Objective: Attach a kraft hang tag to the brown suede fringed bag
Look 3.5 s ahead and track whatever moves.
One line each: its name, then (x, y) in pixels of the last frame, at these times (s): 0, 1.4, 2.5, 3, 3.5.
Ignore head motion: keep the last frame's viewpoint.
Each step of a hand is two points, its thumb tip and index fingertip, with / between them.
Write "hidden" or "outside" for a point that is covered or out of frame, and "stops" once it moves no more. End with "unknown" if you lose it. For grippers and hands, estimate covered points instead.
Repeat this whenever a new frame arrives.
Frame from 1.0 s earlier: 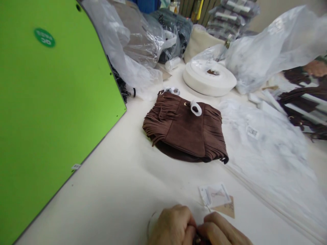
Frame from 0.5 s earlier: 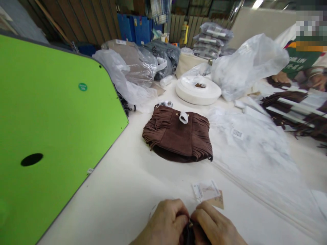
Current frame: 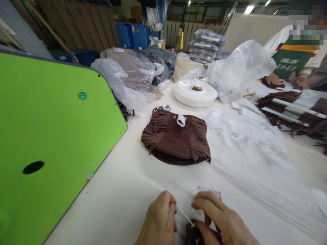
kraft hang tag with string: (211, 194) hidden (201, 237) outside (152, 230)
left hand: (172, 202)/(175, 212) (173, 198)/(169, 196) unknown
right hand: (204, 222)/(191, 212) (207, 213)/(190, 212) outside outside outside/(217, 229)

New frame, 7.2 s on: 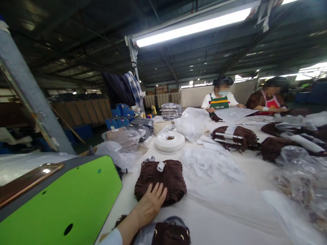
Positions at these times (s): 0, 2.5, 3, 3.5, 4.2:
brown suede fringed bag: (160, 182) outside stops

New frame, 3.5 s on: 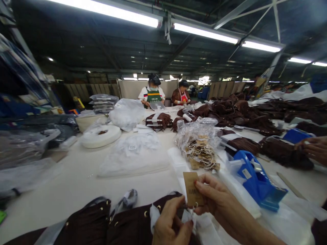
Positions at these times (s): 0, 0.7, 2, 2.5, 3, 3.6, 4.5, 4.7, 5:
brown suede fringed bag: (142, 226) (142, 226) (142, 226) (142, 226) (142, 226) (134, 221) (136, 221) (134, 222) (128, 222)
kraft hang tag with string: (193, 189) (189, 194) hidden (106, 229) (108, 207) hidden hidden hidden hidden
left hand: (186, 223)/(188, 206) (156, 226)/(155, 242) unknown
right hand: (195, 181)/(199, 186) (189, 190)/(190, 185) unknown

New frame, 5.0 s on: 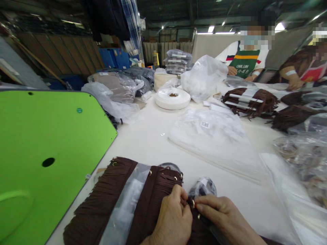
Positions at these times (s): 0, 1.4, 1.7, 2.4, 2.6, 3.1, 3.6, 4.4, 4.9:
brown suede fringed bag: (217, 235) (208, 227) (205, 232) (222, 243) outside outside outside outside outside
left hand: (182, 208)/(188, 203) (187, 217)/(194, 210) (186, 219)/(195, 211) (188, 222)/(195, 223) (193, 222)/(196, 232) (199, 236)/(202, 235) (201, 233)/(204, 235) unknown
right hand: (195, 207)/(190, 216) (197, 202)/(202, 215) (193, 215)/(199, 222) (192, 211)/(207, 224) (193, 213)/(207, 225) (194, 211)/(205, 222) (194, 212)/(205, 220) (212, 227)/(203, 224) (192, 230)/(190, 237)

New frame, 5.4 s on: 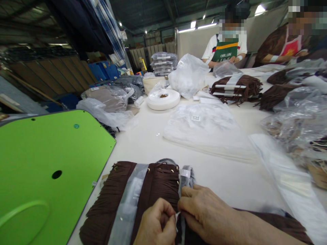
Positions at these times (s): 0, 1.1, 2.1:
left hand: (178, 216)/(173, 220) (179, 213)/(181, 216) (177, 216)/(175, 214)
right hand: (184, 214)/(184, 220) (198, 206)/(193, 211) (204, 193)/(198, 199)

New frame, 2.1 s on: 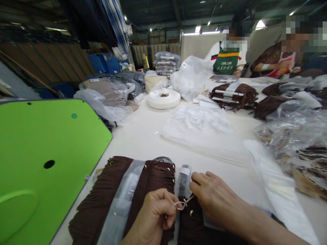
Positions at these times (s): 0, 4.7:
brown suede fringed bag: (220, 227) (246, 224)
left hand: (173, 211)/(171, 210) (201, 220)/(206, 213)
right hand: (199, 191)/(193, 197) (242, 212)/(245, 220)

